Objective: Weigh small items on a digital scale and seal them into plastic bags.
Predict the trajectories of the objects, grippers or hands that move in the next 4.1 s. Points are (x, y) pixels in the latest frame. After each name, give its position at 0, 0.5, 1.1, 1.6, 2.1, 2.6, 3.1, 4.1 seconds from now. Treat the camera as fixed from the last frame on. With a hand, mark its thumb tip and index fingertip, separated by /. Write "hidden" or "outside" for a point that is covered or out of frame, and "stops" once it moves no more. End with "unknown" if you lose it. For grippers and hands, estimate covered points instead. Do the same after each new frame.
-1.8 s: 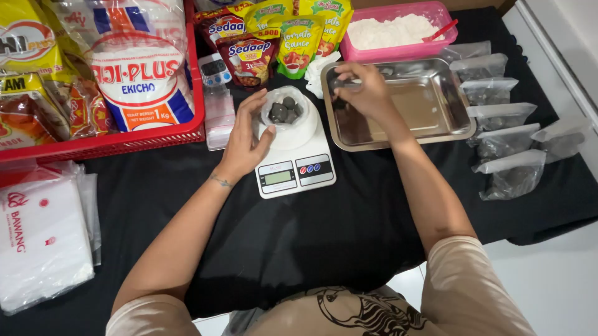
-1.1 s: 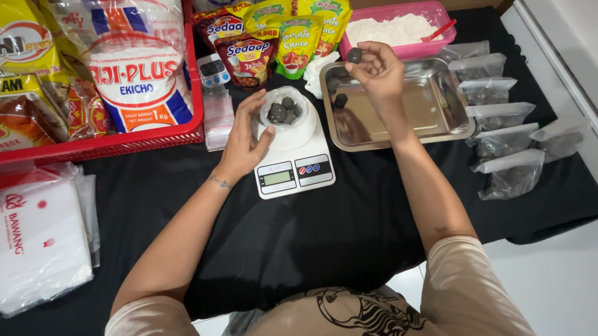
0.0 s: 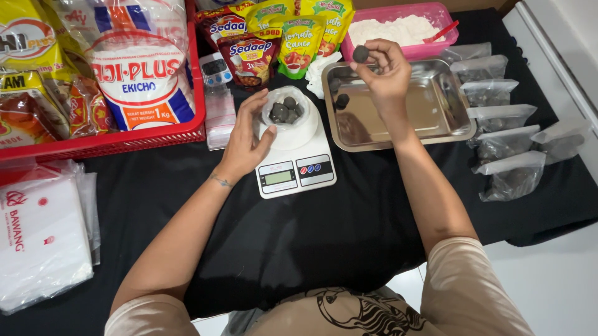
dark round ball: (361, 54) (361, 54) (346, 57) (342, 65) (339, 64) (343, 61) (309, 82) (293, 104)
left hand: (273, 126)/(267, 102) (274, 126)/(267, 101) (273, 126)/(268, 102) (274, 127)/(268, 103) (274, 127)/(270, 105) (273, 128)/(271, 112) (273, 125)/(274, 125) (274, 126)/(276, 123)
right hand: (351, 66)/(366, 46) (350, 66)/(367, 46) (338, 69)/(352, 49) (332, 79)/(349, 55) (330, 80)/(352, 53) (351, 67)/(342, 51) (315, 83)/(306, 76) (299, 111)/(293, 93)

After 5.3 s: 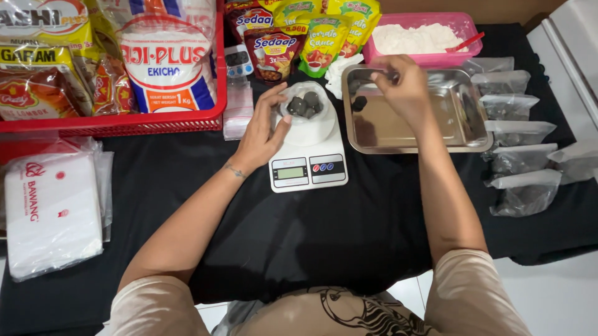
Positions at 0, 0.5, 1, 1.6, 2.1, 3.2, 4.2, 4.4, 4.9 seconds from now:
dark round ball: (359, 103) (360, 102) (361, 101) (369, 72) (376, 65) (378, 61) (356, 66) (340, 73) (295, 95)
left hand: (288, 116)/(287, 101) (288, 118)/(287, 99) (288, 118)/(286, 100) (288, 119)/(286, 101) (289, 120)/(286, 100) (290, 121)/(288, 101) (276, 103)/(275, 99) (283, 106)/(275, 110) (283, 113)/(277, 118)
right hand: (374, 75)/(372, 63) (359, 114)/(362, 98) (356, 115)/(361, 99) (362, 83)/(367, 66) (368, 76)/(380, 59) (369, 73)/(384, 52) (357, 73)/(360, 57) (348, 75)/(348, 63) (301, 90)/(302, 91)

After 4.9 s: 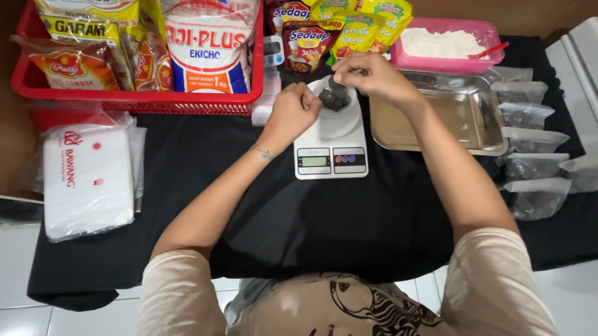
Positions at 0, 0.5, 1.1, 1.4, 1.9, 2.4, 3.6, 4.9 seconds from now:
left hand: (313, 101)/(307, 106) (311, 97)/(307, 103) (307, 90)/(303, 97) (309, 91)/(306, 95) (307, 92)/(302, 80) (315, 90)/(307, 80) (286, 88)/(287, 102) (288, 89)/(290, 104)
right hand: (334, 79)/(334, 81) (328, 88)/(324, 76) (339, 91)/(325, 76) (343, 91)/(324, 79) (335, 92)/(326, 84) (366, 62)/(358, 53) (393, 88)/(398, 66) (406, 90)/(428, 80)

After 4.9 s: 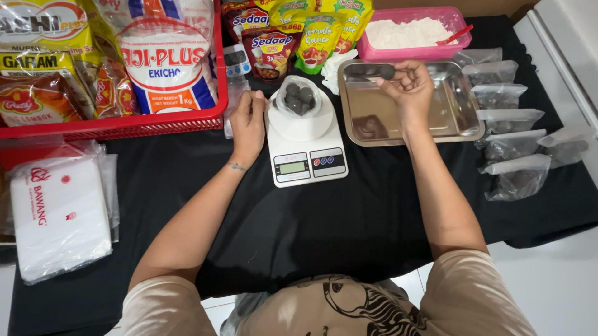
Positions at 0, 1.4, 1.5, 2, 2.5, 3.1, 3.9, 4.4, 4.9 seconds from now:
clear plastic bag of dark balls: (298, 98) (298, 98) (298, 98) (296, 98) (297, 98) (284, 97) (296, 97) stops
dark round ball: (387, 72) (388, 71) (388, 71) (389, 68) (318, 84) hidden hidden hidden hidden
left hand: (258, 94)/(263, 108) (258, 94)/(261, 109) (258, 94)/(263, 108) (273, 93)/(267, 88) (279, 102)/(275, 100) (274, 103)/(274, 94) (277, 103)/(275, 96) (274, 99)/(272, 94) (277, 96)/(274, 95)
right hand: (377, 81)/(396, 70) (378, 80)/(403, 63) (377, 80)/(402, 63) (380, 77)/(398, 62) (314, 92)/(321, 75) (282, 105)/(278, 103) (310, 98)/(306, 85) (319, 97)/(317, 89) (312, 88)/(308, 81)

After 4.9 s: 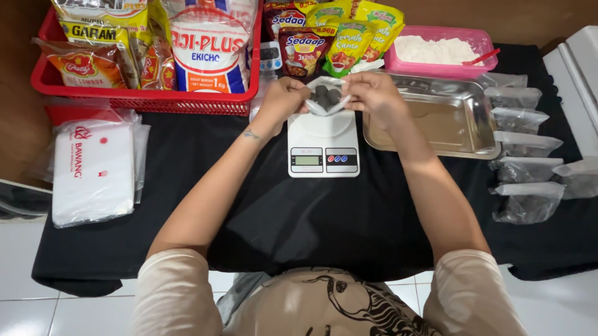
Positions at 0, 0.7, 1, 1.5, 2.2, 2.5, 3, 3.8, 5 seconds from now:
clear plastic bag of dark balls: (326, 97) (330, 96) (330, 92) (325, 98) (330, 99) (329, 103) (332, 94) (334, 85) (331, 94)
left hand: (311, 92)/(307, 90) (309, 94)/(305, 81) (303, 84)/(305, 80) (309, 92)/(304, 92) (311, 88)/(314, 92) (319, 100)/(311, 93) (306, 78)/(302, 88) (309, 84)/(318, 81) (300, 83)/(303, 80)
right hand: (346, 88)/(342, 81) (354, 92)/(354, 76) (361, 81)/(353, 75) (348, 90)/(346, 84) (355, 87)/(348, 75) (348, 95)/(348, 73) (364, 76)/(360, 74) (362, 75)/(349, 66) (367, 77)/(360, 70)

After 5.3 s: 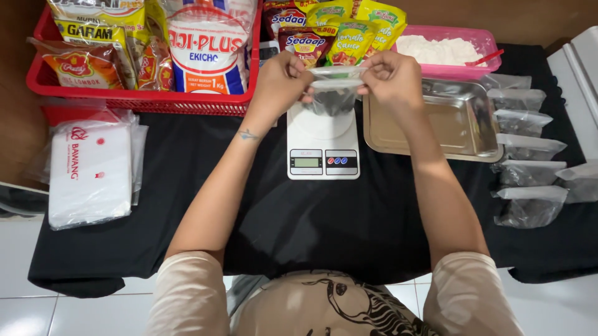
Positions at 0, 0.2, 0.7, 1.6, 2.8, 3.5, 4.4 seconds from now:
left hand: (310, 75)/(306, 74) (307, 74)/(306, 66) (308, 61)/(314, 62) (305, 67)/(299, 67) (300, 57)/(308, 53) (317, 62)/(308, 52) (310, 55)/(308, 41)
right hand: (362, 71)/(361, 71) (356, 75)/(355, 69) (375, 55)/(361, 47) (367, 71)/(362, 60) (378, 58)/(368, 52) (364, 64)/(367, 51) (381, 58)/(367, 44)

